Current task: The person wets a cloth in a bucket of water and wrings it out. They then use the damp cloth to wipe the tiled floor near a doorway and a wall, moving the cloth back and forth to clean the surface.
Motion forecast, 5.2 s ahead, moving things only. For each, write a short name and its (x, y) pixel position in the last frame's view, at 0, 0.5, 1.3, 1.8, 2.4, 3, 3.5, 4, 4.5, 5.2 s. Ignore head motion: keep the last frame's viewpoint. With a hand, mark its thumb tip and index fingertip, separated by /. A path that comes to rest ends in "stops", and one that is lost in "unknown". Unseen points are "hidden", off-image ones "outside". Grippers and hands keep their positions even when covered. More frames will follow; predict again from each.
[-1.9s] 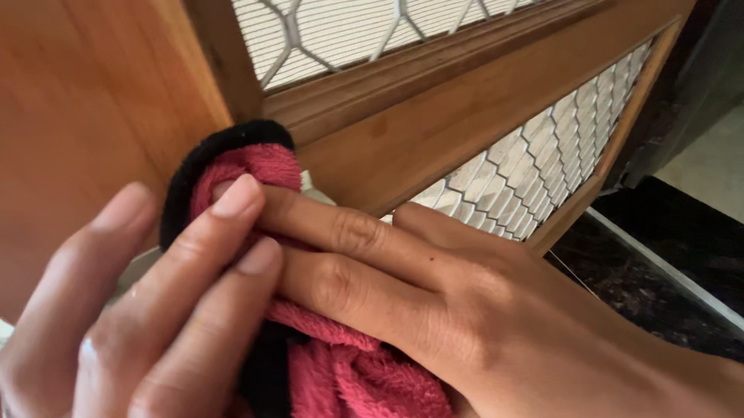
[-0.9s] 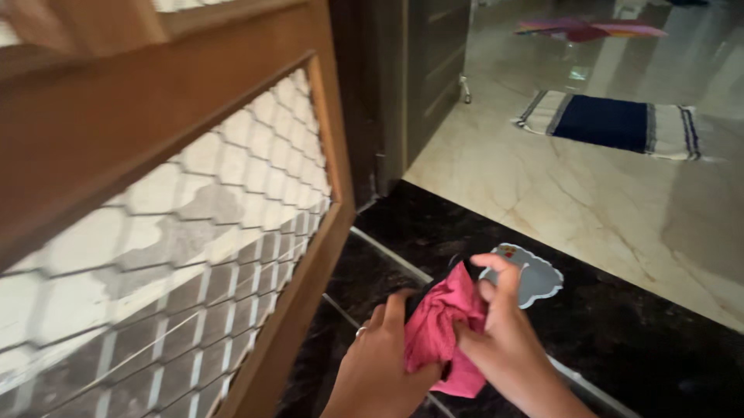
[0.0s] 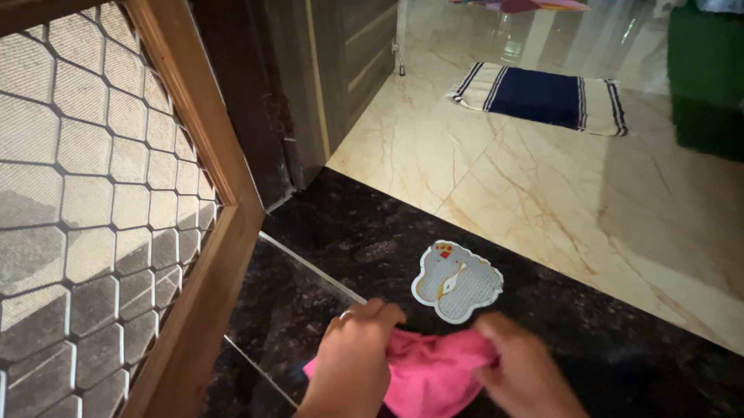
pink and grey cloth: (428, 367) (519, 325) (475, 307) (477, 303) (659, 375) (612, 339) (458, 307) (510, 302) (520, 301) (373, 257)
left hand: (376, 345)/(399, 321) (496, 369)/(490, 355) (447, 328)/(423, 291) (453, 350)/(441, 314) (586, 411)/(579, 390) (562, 380)/(548, 371) (419, 323)/(408, 303) (507, 367)/(503, 334) (482, 341)/(487, 325) (348, 315)/(353, 292)
right hand: (476, 365)/(477, 334) (556, 368)/(556, 332) (453, 313)/(479, 271) (450, 316)/(444, 282) (627, 390)/(634, 355) (548, 318)/(565, 290) (430, 295)/(429, 266) (508, 287)/(514, 260) (515, 294)/(549, 278) (353, 266)/(357, 235)

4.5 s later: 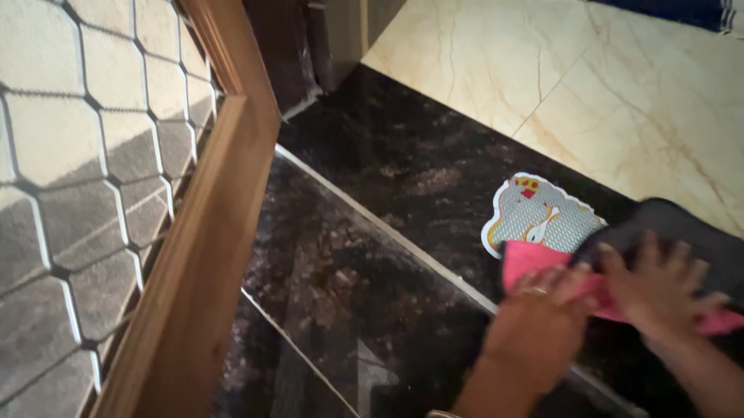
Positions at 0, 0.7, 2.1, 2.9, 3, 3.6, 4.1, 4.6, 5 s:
pink and grey cloth: (628, 267) (423, 192) (296, 174) (311, 218) (315, 222) (352, 264) (396, 329) (405, 359) (371, 333)
left hand: (580, 323)/(589, 301) (388, 270)/(396, 239) (305, 245)/(260, 215) (336, 304)/(290, 256) (339, 311)/(297, 264) (371, 375)/(335, 311) outside/(362, 388) outside outside/(340, 386)
right hand: (605, 253)/(656, 236) (391, 201)/(398, 159) (260, 201)/(274, 171) (288, 241)/(312, 196) (293, 247)/(316, 201) (331, 289)/(364, 233) (360, 347)/(413, 288) (365, 390)/(430, 295) (339, 355)/(367, 265)

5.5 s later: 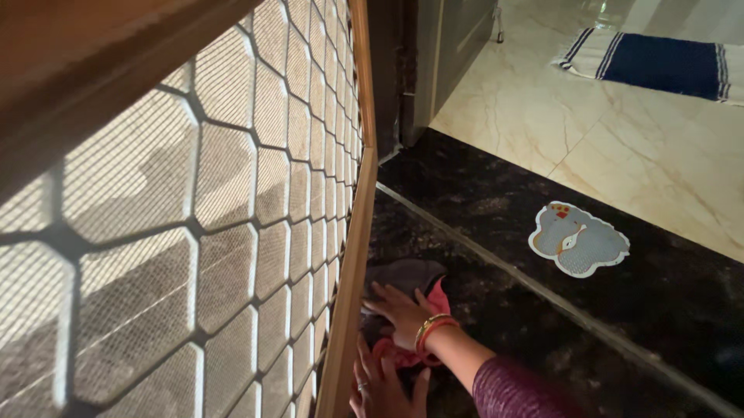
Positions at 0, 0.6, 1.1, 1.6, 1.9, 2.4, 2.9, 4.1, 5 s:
pink and grey cloth: (405, 308) (444, 321) (479, 333) (484, 329) (540, 352) (570, 361) (592, 363) outside outside
left hand: (426, 373)/(383, 339) (450, 409)/(429, 364) (455, 407)/(452, 375) (525, 412)/(475, 359) outside/(542, 361) (619, 402)/(578, 352) (610, 407)/(579, 364) outside outside
right hand: (396, 337)/(365, 303) (434, 347)/(457, 286) (466, 363)/(494, 300) (497, 358)/(513, 292) (568, 388)/(572, 325) (618, 416)/(623, 356) (611, 413)/(621, 359) outside outside

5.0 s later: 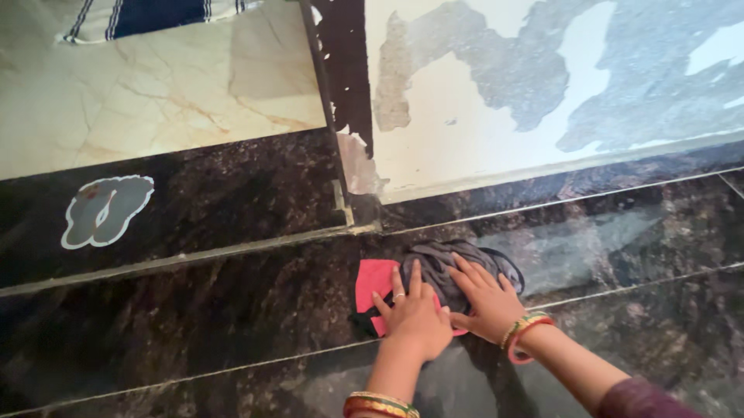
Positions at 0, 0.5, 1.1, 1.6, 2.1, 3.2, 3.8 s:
pink and grey cloth: (432, 281) (432, 300) (445, 334) (453, 353) (466, 350) (376, 395) (375, 371)
left hand: (446, 312)/(423, 285) (456, 347)/(423, 320) outside/(444, 387) outside (426, 376)/(424, 369) (266, 417)/(267, 414) (382, 398)/(373, 338)
right hand: (448, 317)/(451, 270) (456, 332)/(452, 274) (480, 366)/(460, 287) (502, 361)/(485, 319) (511, 386)/(505, 350) (468, 402)/(456, 392) (406, 408)/(380, 365)

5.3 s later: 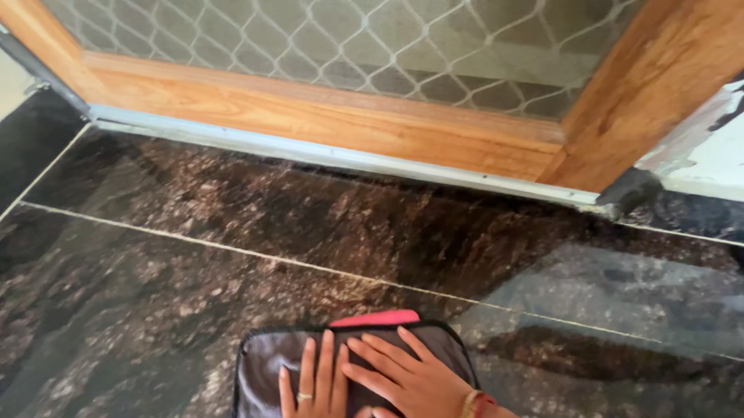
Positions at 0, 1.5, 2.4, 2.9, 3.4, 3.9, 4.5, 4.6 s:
pink and grey cloth: (355, 374) (507, 330) (670, 373) outside outside (476, 327) (316, 339) (312, 338)
left hand: (352, 375)/(337, 345) (535, 339)/(523, 281) (688, 415)/(639, 306) outside outside (478, 372)/(458, 277) (333, 374)/(293, 292) (331, 373)/(293, 292)
right hand: (370, 408)/(348, 364) (548, 351)/(535, 299) outside/(720, 381) outside outside (508, 403)/(495, 326) outside/(337, 325) outside/(326, 320)

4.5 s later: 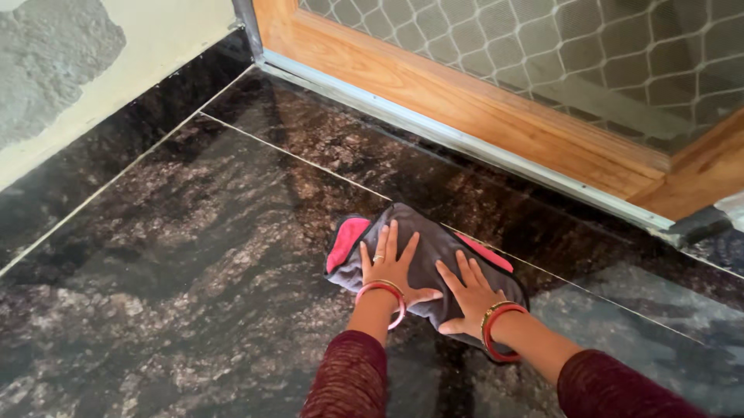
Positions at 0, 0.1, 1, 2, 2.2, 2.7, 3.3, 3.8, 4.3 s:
pink and grey cloth: (424, 269) (421, 268) (347, 234) (314, 211) (322, 193) (316, 169) (292, 135) (267, 105) (259, 92)
left hand: (435, 298)/(411, 230) (435, 297)/(412, 230) (362, 251)/(336, 203) (332, 235)/(300, 191) (341, 218)/(307, 178) (339, 192)/(302, 158) (319, 152)/(280, 132) (293, 115)/(256, 95) (268, 94)/(246, 81)
right hand: (444, 336)/(440, 265) (441, 336)/(434, 258) (381, 277)/(362, 227) (327, 216)/(337, 182) (332, 202)/(337, 160) (321, 191)/(317, 141) (296, 150)/(289, 111) (272, 113)/(268, 81) (264, 90)/(260, 67)

